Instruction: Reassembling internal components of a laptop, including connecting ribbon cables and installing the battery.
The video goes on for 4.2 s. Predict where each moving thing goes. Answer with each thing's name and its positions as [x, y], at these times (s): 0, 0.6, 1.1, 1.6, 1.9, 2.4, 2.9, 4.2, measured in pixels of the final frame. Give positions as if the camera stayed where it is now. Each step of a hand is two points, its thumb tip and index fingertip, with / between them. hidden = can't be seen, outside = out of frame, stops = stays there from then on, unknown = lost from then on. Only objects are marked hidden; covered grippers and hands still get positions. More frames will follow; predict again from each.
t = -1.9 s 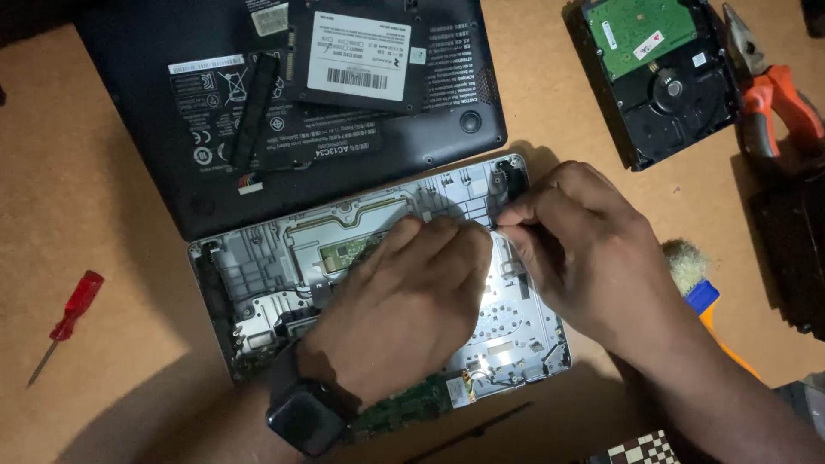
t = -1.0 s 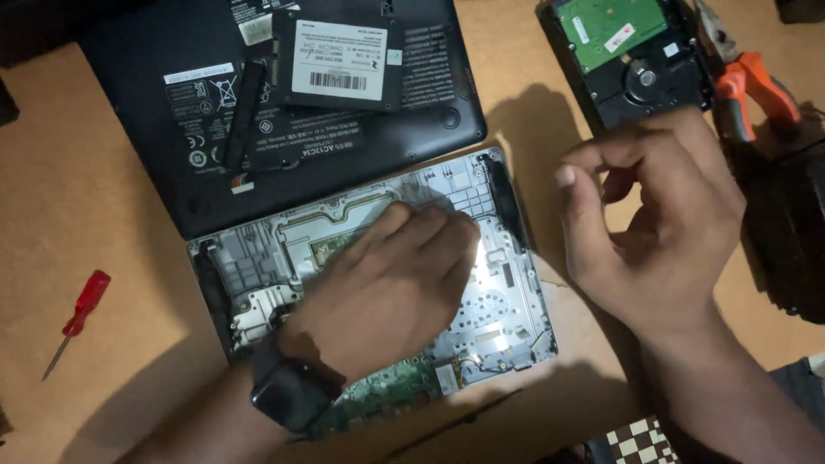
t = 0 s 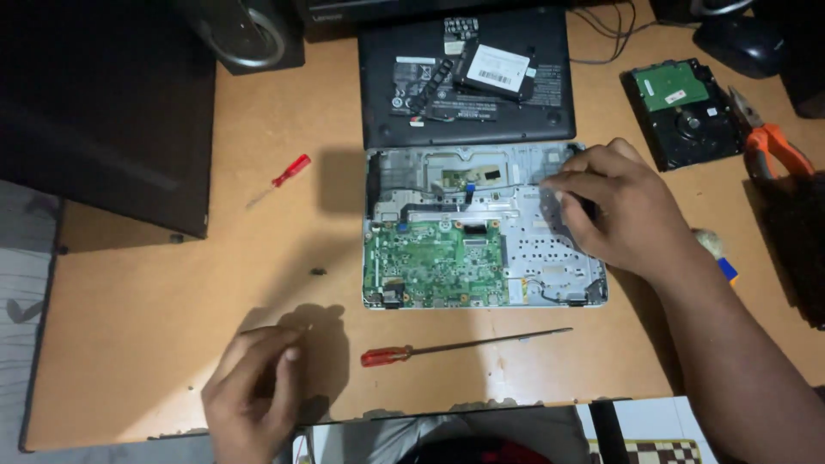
left hand: [288, 348]/[297, 341] [418, 243]/[429, 227] [434, 225]/[439, 197] [437, 220]/[440, 201] [432, 218]/[438, 196] [423, 218]/[431, 206] [421, 213]/[432, 199] [454, 215]/[458, 186]
right hand: [563, 197]/[544, 180] [544, 210]/[522, 188] [518, 216]/[500, 185] [489, 231]/[480, 194] [490, 229]/[484, 189] [495, 186]/[488, 165] [496, 185]/[487, 178] [484, 204]/[480, 193]

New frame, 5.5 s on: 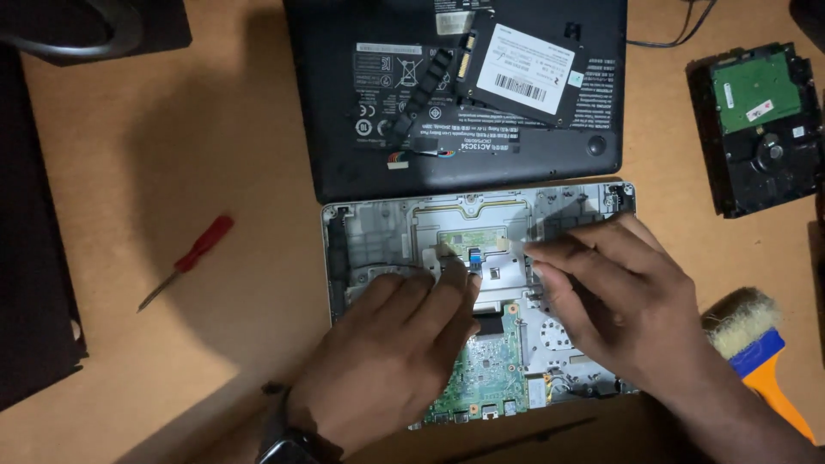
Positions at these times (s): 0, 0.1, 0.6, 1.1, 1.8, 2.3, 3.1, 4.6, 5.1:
left hand: [470, 322]/[470, 273] [473, 325]/[471, 272] [477, 333]/[473, 284] [476, 323]/[474, 270] [480, 327]/[462, 305] [478, 330]/[469, 293] [480, 328]/[467, 297] [474, 322]/[470, 280] [478, 325]/[470, 287]
right hand: [538, 274]/[529, 246] [534, 274]/[522, 248] [515, 288]/[488, 259] [515, 296]/[483, 266] [501, 267]/[483, 248] [464, 260]/[475, 243] [473, 253]/[481, 234] [494, 280]/[482, 257] [503, 283]/[483, 261]

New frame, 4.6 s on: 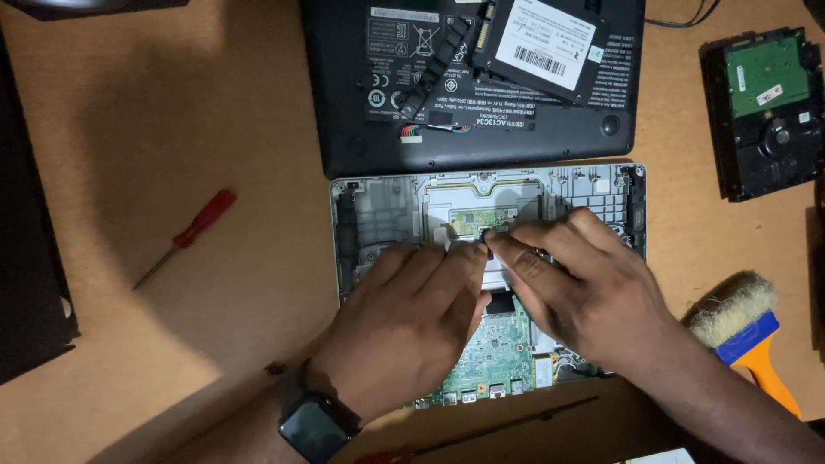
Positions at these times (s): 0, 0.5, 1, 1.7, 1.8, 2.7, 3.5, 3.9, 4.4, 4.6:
left hand: [485, 300]/[480, 258] [490, 303]/[481, 265] [492, 303]/[482, 270] [469, 300]/[487, 264] [488, 302]/[488, 263] [454, 301]/[484, 269] [464, 301]/[485, 258] [457, 303]/[477, 269] [450, 301]/[476, 270] [465, 300]/[478, 271]
right hand: [504, 259]/[493, 235] [512, 262]/[493, 239] [507, 264]/[493, 237] [513, 279]/[493, 248] [511, 276]/[494, 250] [512, 271]/[495, 245] [510, 278]/[497, 243] [513, 271]/[499, 234] [518, 267]/[498, 238] [554, 251]/[539, 220]

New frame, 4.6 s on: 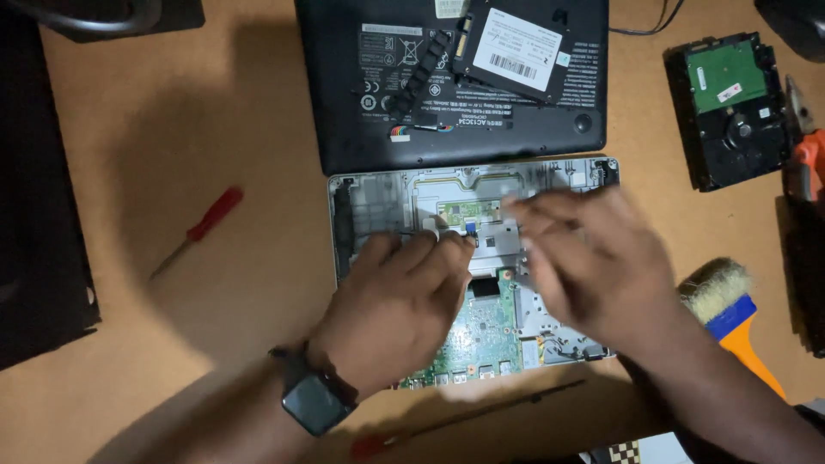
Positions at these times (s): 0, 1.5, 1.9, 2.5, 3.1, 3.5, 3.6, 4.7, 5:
left hand: [452, 282]/[464, 256] outside [404, 463]/[410, 428] outside [278, 307]/[293, 274] [313, 317]/[344, 284] [317, 324]/[348, 293] [354, 338]/[361, 305] [350, 335]/[361, 293]
right hand: [533, 237]/[516, 207] [560, 212]/[534, 193] [544, 185]/[525, 170] [579, 242]/[560, 218] [616, 211]/[598, 190] [596, 206]/[578, 184] [598, 204]/[576, 183] [754, 144]/[747, 126] [794, 127]/[785, 111]

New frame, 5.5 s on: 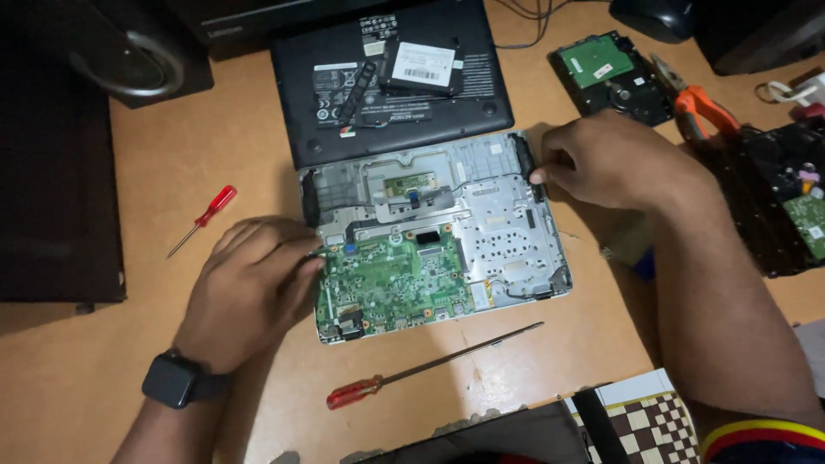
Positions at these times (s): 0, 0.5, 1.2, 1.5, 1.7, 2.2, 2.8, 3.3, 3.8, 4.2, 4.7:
black SSD with white barcode label: [421, 66] [421, 66] [421, 66] [421, 66] [421, 66] [415, 68] [475, 56] [527, 253] [507, 253] [506, 247] [500, 248]
left hand: [318, 264]/[322, 242] [336, 274]/[336, 244] [375, 318]/[384, 283] [299, 263]/[301, 246] [226, 225]/[237, 219] [261, 254]/[270, 236] [283, 268]/[285, 244] [297, 275]/[307, 243] stops
right hand: [542, 177]/[563, 187] [536, 201]/[577, 189] [534, 183]/[576, 179] [541, 134]/[554, 120] [527, 128]/[536, 106] [410, 113]/[404, 34] [476, 122]/[454, 30] [543, 302]/[510, 226] [520, 297]/[488, 229] [537, 287]/[502, 222] [530, 281]/[496, 232]

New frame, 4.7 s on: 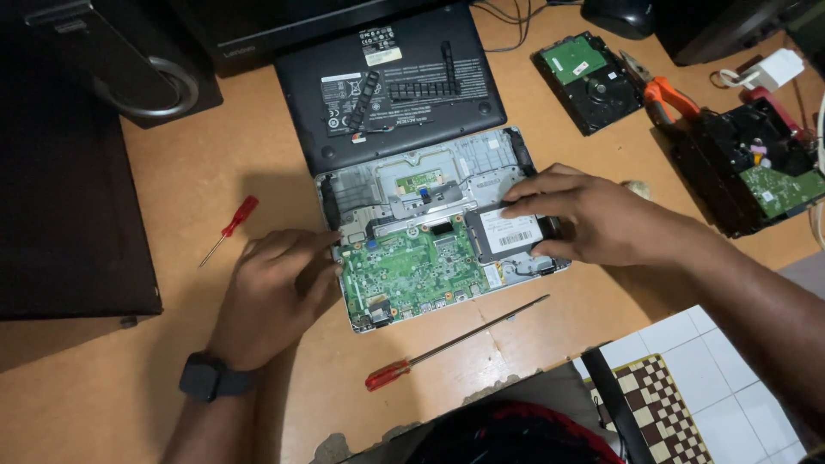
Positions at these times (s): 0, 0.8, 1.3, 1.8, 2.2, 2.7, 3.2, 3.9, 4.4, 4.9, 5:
left hand: [331, 269]/[337, 240] [335, 273]/[338, 241] [336, 270]/[336, 238] [318, 261]/[324, 249] [314, 261]/[324, 242] [327, 263]/[333, 241] [323, 264]/[328, 245] [334, 272]/[337, 250] [330, 267]/[333, 247] [260, 241]/[241, 211] [268, 243]/[246, 218]
right hand: [537, 255]/[504, 215] [536, 250]/[508, 201] [533, 254]/[503, 202] [552, 226]/[537, 202] [542, 221]/[535, 207] [551, 247]/[550, 215] [552, 243]/[548, 214] [518, 140]/[502, 87] [478, 111]/[472, 63] [436, 403]/[388, 359] [444, 439]/[412, 398]

